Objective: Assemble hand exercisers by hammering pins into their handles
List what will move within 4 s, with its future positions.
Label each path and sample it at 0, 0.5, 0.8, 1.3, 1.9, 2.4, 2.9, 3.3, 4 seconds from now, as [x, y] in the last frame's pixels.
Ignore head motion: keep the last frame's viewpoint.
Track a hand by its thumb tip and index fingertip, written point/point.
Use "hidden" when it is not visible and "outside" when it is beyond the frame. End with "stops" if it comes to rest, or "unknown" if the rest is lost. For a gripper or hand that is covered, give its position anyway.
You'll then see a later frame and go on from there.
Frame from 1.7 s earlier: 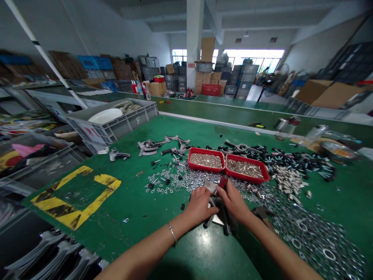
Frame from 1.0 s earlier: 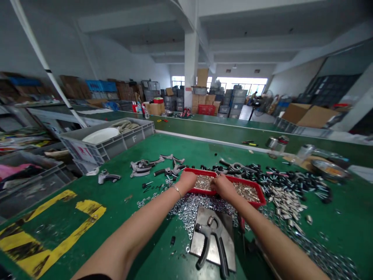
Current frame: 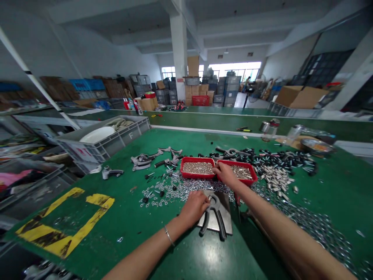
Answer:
wooden-handled claw hammer: [248, 216] [248, 216] [248, 216] [248, 216] [256, 223] [236, 204] [222, 208] [248, 218] [246, 221]
left hand: [208, 203]/[208, 204] [210, 205]/[208, 206] [210, 207]/[209, 206] [197, 184]/[199, 184] [197, 168]/[195, 164] [194, 164]/[194, 164] [191, 165]/[194, 166] [206, 183]/[208, 184] [210, 193]/[211, 195]
right hand: [212, 170]/[213, 170] [217, 207]/[220, 209] [218, 207]/[219, 207] [212, 204]/[212, 207] [259, 231]/[266, 232] [240, 214]/[241, 224] [226, 210]/[231, 223] [246, 224]/[244, 236] [242, 227]/[242, 238]

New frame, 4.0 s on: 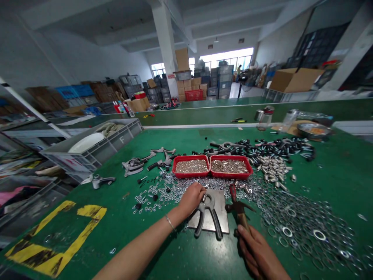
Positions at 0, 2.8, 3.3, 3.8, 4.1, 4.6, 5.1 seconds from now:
wooden-handled claw hammer: [242, 219] [256, 243] stops
grey and black exerciser handle: hidden [141, 177] [139, 174] [165, 197] [168, 207] [177, 230] [194, 268]
small metal spring: hidden hidden [278, 176] [253, 193] [218, 234] [213, 259] [210, 275]
left hand: [205, 191]/[205, 194] [144, 178]/[144, 171] [142, 176]/[140, 168] [172, 207]/[173, 199] [176, 204]/[181, 203] [183, 231]/[185, 225] [208, 271]/[208, 263]
right hand: [237, 225]/[239, 236] [284, 191]/[287, 194] [274, 174]/[278, 175] [251, 191]/[255, 194] [221, 239]/[220, 233] [219, 254]/[219, 256] [216, 269]/[218, 276]

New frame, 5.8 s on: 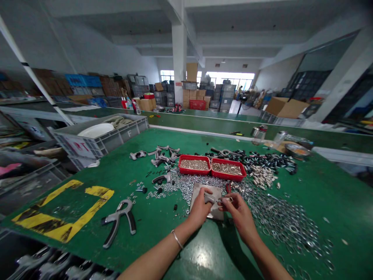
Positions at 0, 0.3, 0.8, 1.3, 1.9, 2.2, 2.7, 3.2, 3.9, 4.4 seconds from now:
grey and black exerciser handle: [210, 200] [213, 201] [201, 196] [211, 190] [212, 193] [212, 195] [217, 198] [215, 197] [210, 210] [211, 201]
small metal spring: [222, 201] [223, 197] [200, 176] [209, 174] [210, 184] [210, 183] [216, 183] [209, 179] [207, 187] [207, 182]
black-knobbed adjustment screw: hidden hidden hidden hidden hidden hidden [251, 166] [234, 181] [221, 204] [222, 199]
left hand: [212, 203]/[211, 193] [219, 208]/[215, 197] [206, 180]/[206, 182] [214, 175]/[215, 179] [216, 184]/[215, 189] [218, 185]/[218, 186] [222, 182]/[221, 190] [214, 177]/[213, 183] [216, 189]/[216, 193] [215, 184]/[216, 187]
right hand: [223, 197]/[226, 197] [219, 196]/[220, 197] [243, 197]/[241, 199] [248, 195]/[247, 199] [222, 190]/[219, 194] [220, 200]/[215, 191] [247, 165]/[249, 164] [239, 172]/[238, 169] [225, 208]/[217, 202] [224, 204]/[221, 201]

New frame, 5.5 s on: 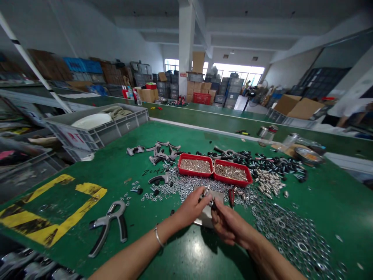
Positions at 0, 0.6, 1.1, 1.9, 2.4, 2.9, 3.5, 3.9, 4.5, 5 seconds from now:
wooden-handled claw hammer: hidden hidden hidden hidden [251, 240] [246, 238] [249, 221] [248, 221] [248, 220] [239, 200]
grey and black exerciser handle: [210, 198] [209, 197] [217, 196] [221, 199] [209, 205] stops
small metal spring: [207, 191] [205, 187] [214, 190] [216, 199] [217, 204] stops
black-knobbed adjustment screw: [213, 205] [215, 200] [219, 201] [214, 210] [211, 215] [211, 215] [211, 215] [211, 215] [211, 215] hidden
left hand: [210, 197]/[208, 199] [211, 191]/[209, 195] [218, 189]/[219, 190] [220, 195]/[221, 196] [227, 177]/[227, 178] [227, 173]/[224, 169] [221, 169]/[224, 170] [221, 166]/[220, 167] [211, 195]/[207, 200] [214, 220]/[210, 186]
right hand: [217, 199]/[213, 221] [214, 201]/[213, 209] [224, 195]/[220, 208] [225, 204]/[221, 215] [255, 235]/[250, 245] [251, 250]/[248, 246] [250, 227]/[246, 228] [250, 225]/[244, 227] [250, 224]/[245, 228] [239, 212]/[233, 206]

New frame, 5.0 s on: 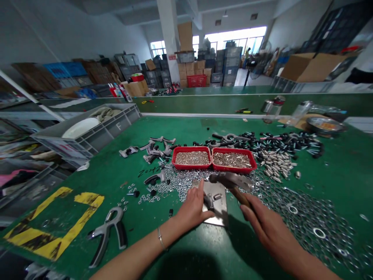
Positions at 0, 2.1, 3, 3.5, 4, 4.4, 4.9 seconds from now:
wooden-handled claw hammer: [238, 192] [242, 206] stops
grey and black exerciser handle: [208, 202] [213, 234] [222, 236] [204, 201] [204, 201] [204, 201] [208, 203]
right hand: [238, 208]/[232, 200] [225, 218]/[224, 222] [223, 240]/[217, 229] [232, 160]/[232, 161] [227, 157]/[225, 158] [230, 161]/[226, 161] [215, 183]/[218, 186]

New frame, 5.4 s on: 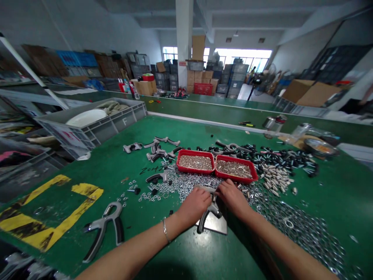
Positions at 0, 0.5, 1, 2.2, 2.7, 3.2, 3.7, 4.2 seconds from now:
red-handled screwdriver: [237, 192] [237, 192] [237, 192] [237, 192] [239, 186] [224, 190] [217, 187] [224, 190]
wooden-handled claw hammer: [256, 241] [236, 197] [223, 200] [262, 234] [259, 229] stops
left hand: [213, 205]/[211, 203] [212, 216]/[212, 202] [208, 212]/[204, 185] [203, 200]/[200, 183] [209, 213]/[206, 201] stops
right hand: [217, 192]/[219, 194] [236, 204]/[234, 204] [225, 210]/[228, 213] [256, 207]/[257, 213] [233, 186]/[235, 187] [222, 188]/[225, 192] [219, 179]/[220, 185] [222, 189]/[225, 192]

